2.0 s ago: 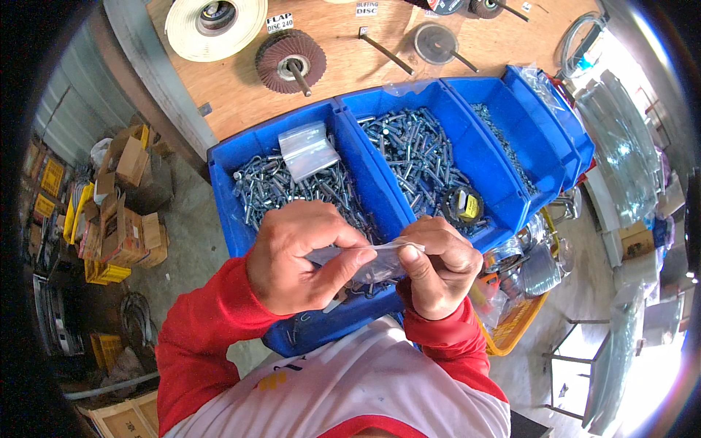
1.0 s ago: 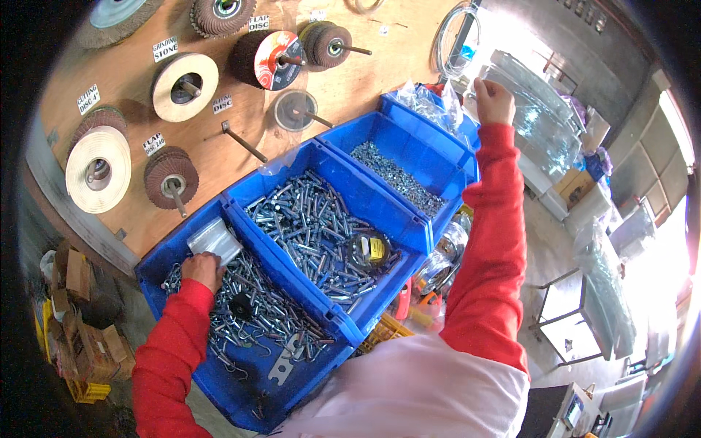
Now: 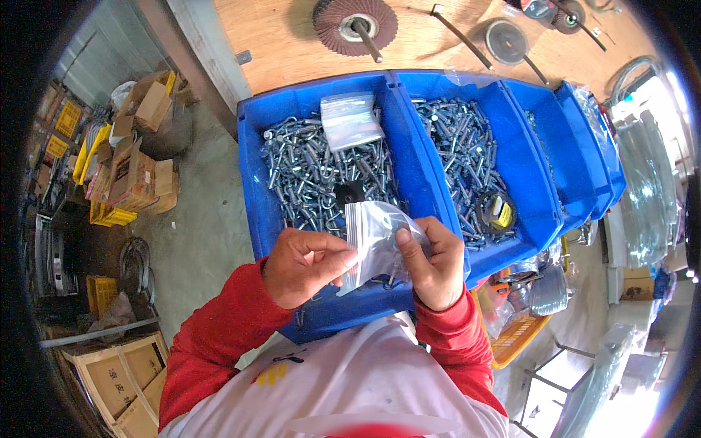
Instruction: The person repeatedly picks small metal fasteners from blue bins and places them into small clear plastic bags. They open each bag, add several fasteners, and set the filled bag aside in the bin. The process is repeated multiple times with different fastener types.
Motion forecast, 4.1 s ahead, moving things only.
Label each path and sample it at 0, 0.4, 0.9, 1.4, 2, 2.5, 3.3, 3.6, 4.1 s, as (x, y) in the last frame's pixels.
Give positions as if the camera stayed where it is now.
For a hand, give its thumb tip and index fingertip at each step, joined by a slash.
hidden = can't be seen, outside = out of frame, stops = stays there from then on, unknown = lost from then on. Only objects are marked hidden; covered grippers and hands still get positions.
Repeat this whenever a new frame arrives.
clear zip bag: (378, 243) (342, 235) (366, 228) (369, 231) (361, 178) (345, 151) (342, 150) (339, 151) (371, 206)
bunch of metal hook bolts: hidden hidden hidden hidden hidden hidden hidden (307, 250) (405, 213)
black plastic knob: (348, 194) (348, 194) (348, 194) (348, 194) (353, 197) (356, 200) (334, 219) (334, 219) hidden
left hand: (351, 261)/(355, 264) (363, 284)/(351, 289) (361, 270)/(350, 272) (343, 236)/(336, 243) (331, 178)/(353, 156) (317, 159)/(332, 147) (320, 159)/(334, 149) (320, 159)/(330, 150) (356, 225)/(362, 195)
right hand: (399, 235)/(405, 228) (371, 278)/(378, 280) (369, 261)/(377, 273) (368, 254)/(375, 268) (359, 217)/(365, 232) (326, 233)/(343, 223) (328, 273)/(335, 257) (304, 262)/(314, 256) (381, 227)/(389, 209)

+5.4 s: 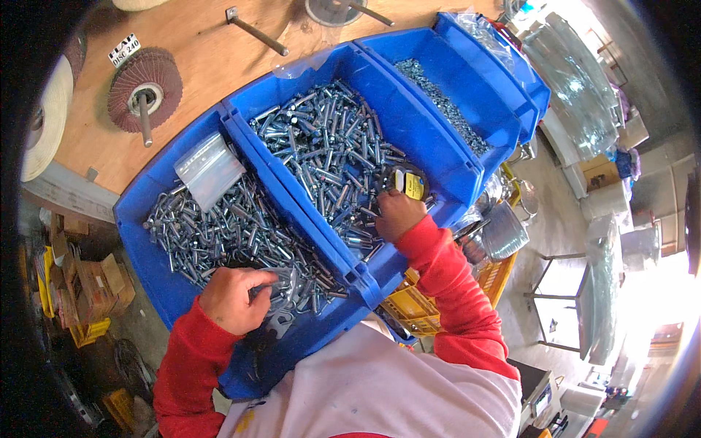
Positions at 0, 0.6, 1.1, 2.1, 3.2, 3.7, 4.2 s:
clear zip bag: (279, 287) (283, 288) (275, 286) (278, 285) (271, 288) (258, 285) (256, 287)
flat black ring: (404, 184) (389, 186) (366, 217) stops
left hand: (266, 292)/(271, 281) (279, 293)/(278, 277) (281, 302)/(276, 273) (281, 302)/(274, 273) (249, 298)/(257, 271) (240, 292)/(250, 267) (246, 296)/(251, 270)
right hand: (382, 213)/(387, 207) (400, 195)/(398, 188) (353, 214)/(351, 207) (361, 199)/(354, 193) (482, 128)/(479, 128) (416, 151)/(411, 137) (431, 160)/(431, 154)

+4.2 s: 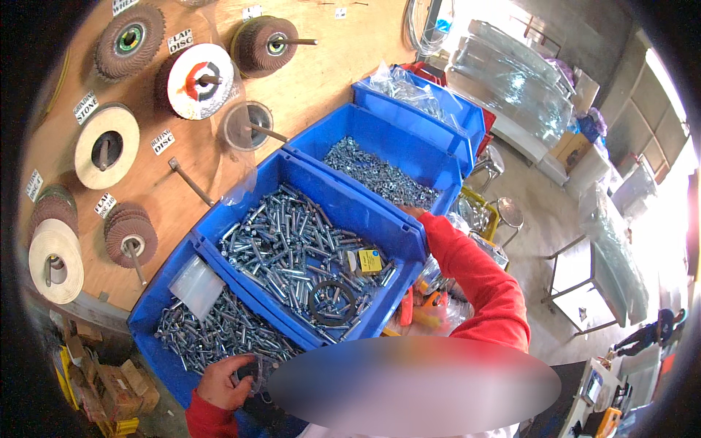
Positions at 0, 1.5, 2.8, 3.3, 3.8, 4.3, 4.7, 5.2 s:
clear zip bag: (256, 374) (271, 375) (281, 376) (277, 384) (280, 382) (223, 403) (251, 393) (253, 395)
handful of small nuts: hidden (387, 296) (296, 349) hidden hidden hidden hidden hidden
left hand: (249, 382)/(249, 361) (261, 387)/(259, 366) (272, 388)/(274, 363) (266, 389)/(275, 372) (274, 402)/(267, 397) (202, 411)/(174, 381) (242, 388)/(237, 387) (246, 390)/(240, 393)
right hand: (392, 224)/(391, 219) (396, 277)/(371, 260) (321, 315)/(286, 327) (278, 375)/(259, 381) (298, 370)/(296, 365) (252, 379)/(254, 335) (254, 372)/(250, 357) (258, 376)/(261, 372)

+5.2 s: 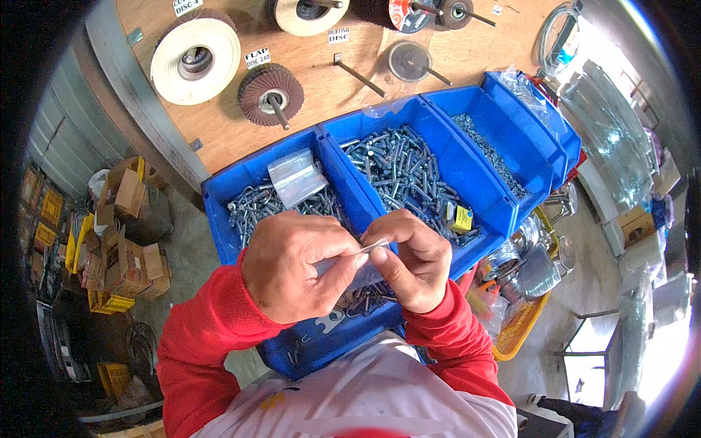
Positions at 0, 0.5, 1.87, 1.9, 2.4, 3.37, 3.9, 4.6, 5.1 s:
clear zip bag: (356, 269) (355, 264) (367, 280) (370, 281) (403, 295) hidden hidden hidden hidden
clear zip bag: hidden hidden hidden hidden hidden (340, 227) (322, 257) (343, 284) (340, 248)
left hand: (357, 259)/(347, 261) (350, 259)/(344, 257) (353, 265)/(345, 271) (352, 268)/(342, 273) (346, 274)/(323, 270) (338, 197)/(319, 212) (276, 246)/(275, 254) (344, 303)/(333, 304) (322, 262)/(324, 258)
right hand: (370, 252)/(375, 250) (369, 248)/(375, 246) (380, 267)/(388, 270) (382, 269)/(391, 273) (450, 272)/(455, 279) (375, 275)/(414, 199) (361, 246)/(365, 248) (353, 296)/(358, 300) (350, 256)/(362, 270)

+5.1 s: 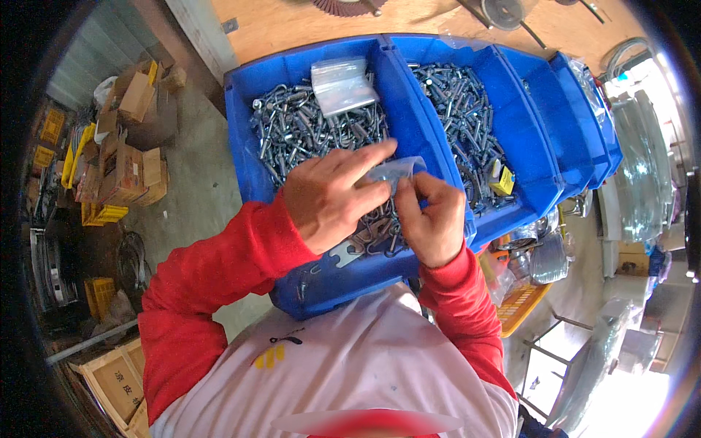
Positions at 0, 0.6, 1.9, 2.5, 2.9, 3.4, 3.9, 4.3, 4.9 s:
clear zip bag: (392, 175) (337, 137) (335, 175) (375, 212) (382, 227) (371, 219) (379, 214) (392, 212) (382, 214)
bunch of steel bolts: hidden hidden hidden hidden hidden hidden hidden (482, 171) (395, 202)
left hand: (367, 187)/(371, 182) (314, 150)/(342, 120) (333, 219)/(352, 180) (335, 227)/(361, 195) (358, 234)/(389, 217) (354, 225)/(378, 212) (364, 224)/(387, 202) (383, 224)/(400, 192) (379, 225)/(395, 197)
right hand: (400, 187)/(409, 207) (362, 187)/(367, 194) (353, 222)/(346, 238) (377, 258)/(372, 240) (496, 191)/(494, 184) (462, 200)/(460, 188) (428, 147)/(429, 141) (456, 182)/(453, 170) (397, 212)/(391, 194)

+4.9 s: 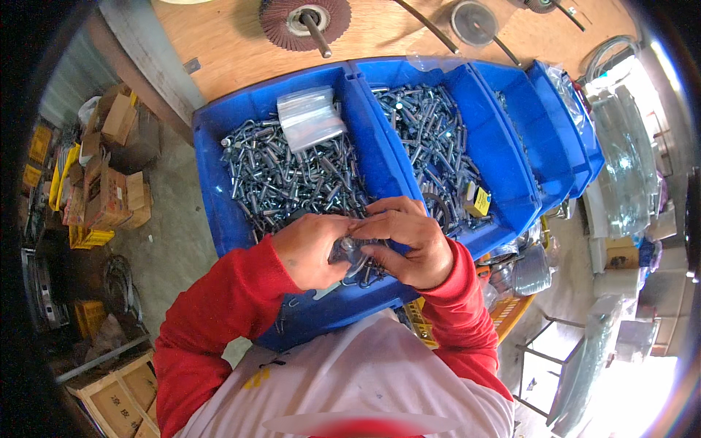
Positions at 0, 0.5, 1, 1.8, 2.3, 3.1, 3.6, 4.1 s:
clear zip bag: (350, 254) (333, 244) (327, 247) (332, 247) (338, 246) (341, 243) (367, 257) (359, 261)
handful of small nuts: hidden hidden hidden hidden (522, 193) (549, 201) hidden hidden
left hand: (349, 264)/(364, 235) (321, 260)/(344, 226) (300, 249)/(322, 225) (307, 247)/(329, 224) (314, 247)/(334, 224) (323, 250)/(339, 223) (359, 261)/(377, 234) (350, 261)/(367, 245)
right hand: (365, 252)/(357, 236) (554, 158)/(550, 157) (488, 180)/(491, 168) (494, 193)/(495, 187) (530, 178)/(520, 185) (565, 196)/(556, 188) (439, 206)/(411, 230) (384, 257)/(370, 240)

